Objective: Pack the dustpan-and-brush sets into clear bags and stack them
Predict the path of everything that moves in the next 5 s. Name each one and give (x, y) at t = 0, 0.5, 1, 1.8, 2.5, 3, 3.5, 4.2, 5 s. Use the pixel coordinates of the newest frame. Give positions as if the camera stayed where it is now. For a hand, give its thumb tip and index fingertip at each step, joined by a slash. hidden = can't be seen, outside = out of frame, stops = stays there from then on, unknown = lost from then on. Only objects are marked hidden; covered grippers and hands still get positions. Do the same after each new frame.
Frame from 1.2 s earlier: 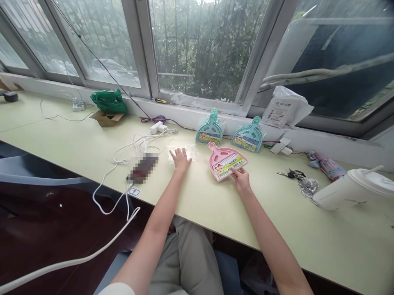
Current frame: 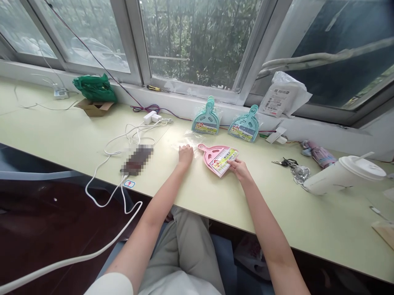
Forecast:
pink dustpan-and-brush set: (218, 158) (216, 158) (223, 155) (216, 160) (218, 151) (224, 145) (225, 143) (225, 145) (212, 143)
clear plastic bag: (187, 143) (192, 142) (195, 134) (201, 143) (213, 133) (219, 137) (224, 137) (226, 142) (215, 149)
left hand: (193, 151)/(194, 152) (194, 145)/(194, 146) (193, 142)/(194, 142) (199, 144)/(199, 145) (209, 148)/(206, 144) (215, 151)/(217, 145) (218, 155)/(216, 143) (218, 152)/(219, 150) (202, 148)/(207, 147)
right hand: (227, 161)/(229, 158) (224, 161)/(225, 157) (230, 158)/(232, 156) (226, 162)/(227, 158) (224, 157)/(226, 155) (228, 154)/(231, 152) (227, 155)/(231, 153) (230, 155)/(233, 151) (239, 158)/(244, 145)

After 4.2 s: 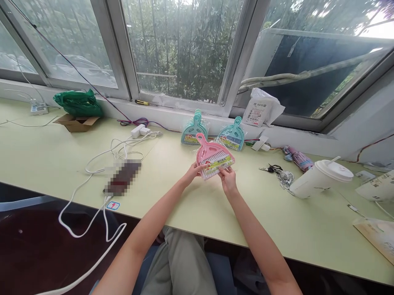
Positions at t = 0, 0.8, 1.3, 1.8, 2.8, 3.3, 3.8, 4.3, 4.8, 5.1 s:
pink dustpan-and-brush set: (214, 157) (201, 156) (206, 163) (214, 158) (193, 132) (194, 135) stops
clear plastic bag: (214, 155) (204, 162) (206, 166) (213, 160) (193, 133) (194, 136) stops
teal dustpan: (231, 135) (231, 135) (231, 135) (231, 135) (231, 135) (231, 135) (238, 139) (212, 155) (201, 160) (205, 158)
small teal brush: (231, 136) (231, 136) (231, 136) (231, 136) (231, 136) (231, 136) (238, 140) (212, 156) (201, 160) (205, 158)
colorful paper label: (230, 143) (230, 143) (230, 143) (230, 143) (230, 143) (230, 143) (235, 147) (214, 164) (204, 168) (208, 166)
clear plastic bag: (231, 138) (231, 138) (231, 138) (231, 138) (231, 138) (231, 138) (238, 141) (213, 160) (202, 164) (205, 161)
left hand: (207, 165)/(209, 162) (192, 161)/(197, 160) (196, 167)/(199, 167) (198, 165)/(199, 159) (183, 140)/(181, 134) (185, 137)/(179, 133) (182, 141)/(180, 138) (199, 154)/(206, 156) (195, 164)/(191, 158) (200, 167)/(197, 159)
right hand: (219, 166)/(223, 162) (228, 169)/(231, 157) (219, 168)/(218, 168) (219, 169)/(221, 164) (201, 142)/(210, 134) (232, 140)/(239, 138) (249, 146)/(247, 144) unknown

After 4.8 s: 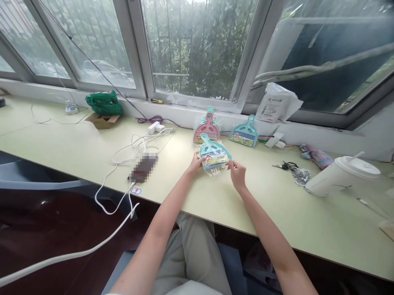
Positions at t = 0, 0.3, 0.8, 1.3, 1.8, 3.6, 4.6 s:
teal dustpan: (214, 153) (217, 151) (219, 154) (218, 155) (221, 160) (218, 166) (217, 169)
small teal brush: (214, 153) (217, 151) (219, 154) (218, 155) (221, 160) (218, 169) (215, 171)
colorful paper label: (216, 161) (220, 159) (221, 160) (220, 160) (225, 161) (256, 161) (256, 161)
clear plastic bag: (214, 157) (217, 154) (217, 156) (215, 153) (204, 153) (161, 147) (161, 147)
left hand: (207, 156)/(203, 151) (213, 159)/(210, 152) (211, 155)/(212, 158) (206, 152)/(208, 156) (197, 146)/(202, 150) (212, 156)/(216, 160) (212, 163)/(214, 158)
right hand: (230, 160)/(225, 164) (226, 161)/(226, 162) (229, 161)/(230, 158) (226, 162)/(228, 158) (230, 164)/(231, 160) (229, 160)/(226, 161) (215, 158)/(217, 160)

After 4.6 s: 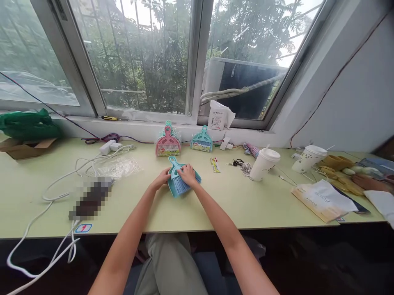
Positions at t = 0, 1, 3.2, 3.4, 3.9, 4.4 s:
teal dustpan: (182, 179) (162, 174) (189, 184) (188, 185) (177, 176) (179, 171)
small teal brush: (180, 182) (210, 179) (188, 187) (188, 188) (178, 180) (178, 175)
left hand: (175, 175)/(177, 169) (150, 167)/(144, 162) (177, 178)/(180, 178) (177, 178)/(180, 179) (163, 168)/(153, 160) (169, 165)/(164, 163)
right hand: (178, 169)/(180, 170) (206, 180)/(206, 177) (181, 178)/(182, 178) (180, 178)/(181, 178) (172, 173)/(175, 172) (172, 168)/(174, 166)

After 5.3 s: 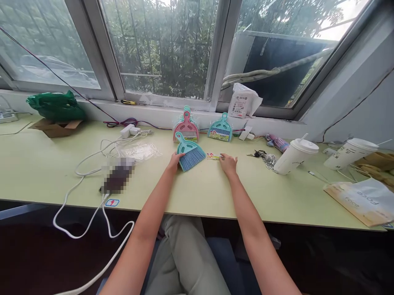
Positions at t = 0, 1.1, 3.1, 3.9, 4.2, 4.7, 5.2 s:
teal dustpan: (190, 153) (188, 151) (202, 152) (199, 153) (196, 155) (193, 159) (195, 153)
small teal brush: (191, 155) (189, 152) (202, 152) (199, 153) (196, 155) (193, 159) (195, 153)
colorful paper label: (214, 157) (212, 148) (207, 156) (204, 156) (202, 158) (199, 160) (198, 157)
clear plastic bag: (140, 152) (140, 152) (140, 152) (152, 162) (158, 154) (160, 152) (183, 138)
right hand: (221, 159)/(219, 156) (212, 150)/(213, 146) (207, 156)/(211, 153) (206, 157)/(209, 153) (205, 157)/(207, 153) (202, 159)/(204, 155) (199, 156)/(203, 152)

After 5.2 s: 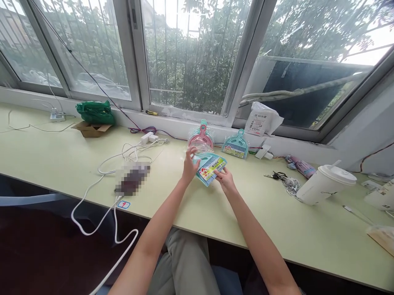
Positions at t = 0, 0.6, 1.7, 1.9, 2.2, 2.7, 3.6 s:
teal dustpan: (209, 166) (213, 161) (218, 157) (220, 159) (217, 158) (222, 158) (219, 155)
small teal brush: (209, 166) (213, 161) (218, 157) (220, 159) (217, 158) (222, 158) (219, 155)
colorful paper label: (213, 170) (216, 168) (221, 165) (222, 168) (219, 168) (223, 169) (221, 163)
clear plastic bag: (198, 150) (203, 150) (216, 147) (219, 152) (215, 153) (221, 155) (219, 156)
left hand: (200, 159)/(193, 147) (204, 165)/(203, 158) (210, 164)/(207, 162) (214, 167)/(209, 166) (208, 165)/(206, 166) (212, 168)/(210, 168) (213, 164)/(211, 160)
right hand: (214, 170)/(217, 166) (218, 168)/(221, 165) (222, 168)/(227, 165) (222, 169)/(226, 168) (223, 166)/(224, 166) (235, 163)/(226, 165) (223, 166)/(224, 166)

